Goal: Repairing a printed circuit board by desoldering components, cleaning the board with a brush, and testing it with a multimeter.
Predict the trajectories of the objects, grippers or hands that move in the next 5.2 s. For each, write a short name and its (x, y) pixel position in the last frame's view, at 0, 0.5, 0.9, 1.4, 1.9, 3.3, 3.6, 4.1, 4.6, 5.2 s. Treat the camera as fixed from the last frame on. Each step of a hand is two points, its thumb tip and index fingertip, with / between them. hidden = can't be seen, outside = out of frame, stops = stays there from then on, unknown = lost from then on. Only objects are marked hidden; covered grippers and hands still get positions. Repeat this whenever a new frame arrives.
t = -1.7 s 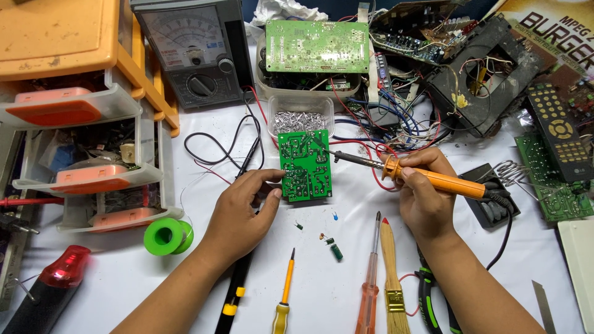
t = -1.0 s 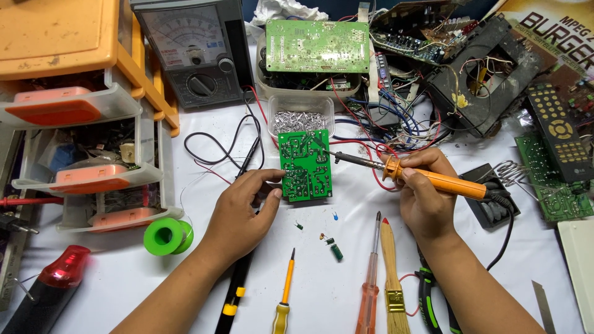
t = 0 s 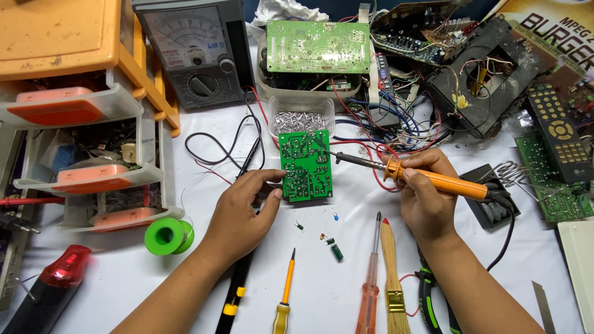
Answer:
black and yellow desoldering pump: (240, 273) (240, 273) (241, 263) (204, 259) (224, 178) (238, 123) (252, 132) (255, 136) stops
left hand: (277, 189)/(284, 174) (263, 196)/(274, 179) (261, 311)/(244, 255) (201, 298)/(188, 267) (233, 188)/(226, 164) (243, 139)/(226, 96) (257, 145)/(241, 103) (264, 149)/(243, 106) stops

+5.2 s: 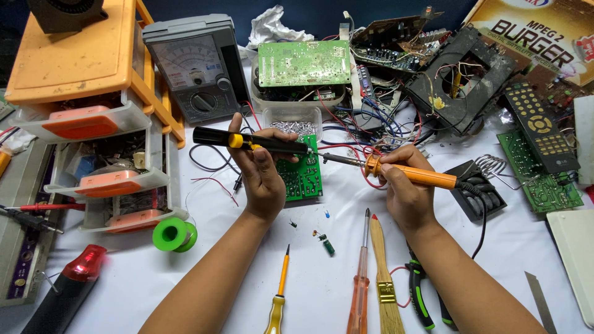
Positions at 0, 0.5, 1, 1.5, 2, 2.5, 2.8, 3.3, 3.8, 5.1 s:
black and yellow desoldering pump: (251, 143) (261, 148) (262, 148) (268, 151) (253, 144) (232, 57) (250, 68) (248, 69) (243, 67) (237, 75)
left hand: (254, 151)/(236, 116) (271, 159)/(252, 121) (274, 160)/(258, 124) (281, 163)/(267, 128) (266, 154)/(253, 123) (187, 44)/(240, 54) (200, 40)/(254, 74) (201, 35)/(251, 73) (228, 54)/(252, 70) (228, 66)/(245, 77)

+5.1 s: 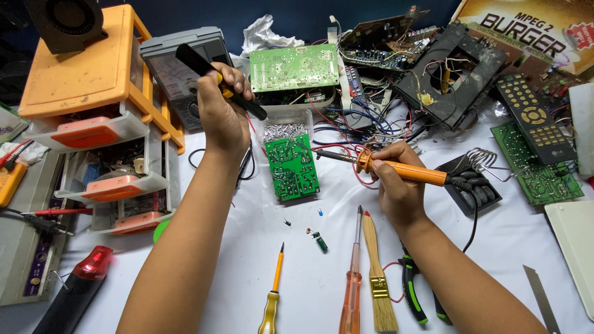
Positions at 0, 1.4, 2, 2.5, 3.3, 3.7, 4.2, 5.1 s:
black and yellow desoldering pump: (222, 82) (228, 86) (204, 159) (167, 222) (239, 235) (243, 226) stops
left hand: (214, 74)/(230, 83) (218, 73)/(235, 85) (225, 176)/(214, 149) (187, 236)/(180, 207) (238, 242)/(253, 240) (238, 239)/(253, 234) (225, 241)/(254, 231) (230, 235)/(250, 229)
right hand: (379, 162)/(377, 160) (378, 161)/(374, 159) (377, 162)/(376, 160) (379, 163)/(378, 162) (381, 165)/(379, 161) (378, 164)/(377, 162) (372, 172)/(371, 170) (375, 170)/(376, 169)

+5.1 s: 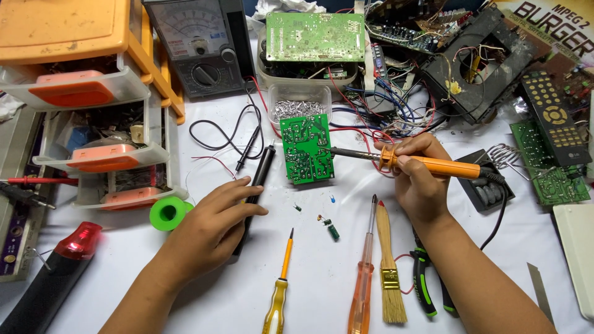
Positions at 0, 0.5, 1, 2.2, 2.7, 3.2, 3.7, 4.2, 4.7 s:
left hand: (239, 218)/(262, 213) (262, 196)/(262, 173) (289, 175)/(283, 172) (274, 157)/(280, 126) (264, 152)/(270, 128) (268, 153)/(275, 133) stops
right hand: (403, 160)/(404, 158) (400, 160)/(401, 154) (406, 156)/(404, 154) (399, 153)/(398, 150) (389, 156)/(388, 152) (391, 158)/(391, 156) (399, 156)/(399, 155) stops

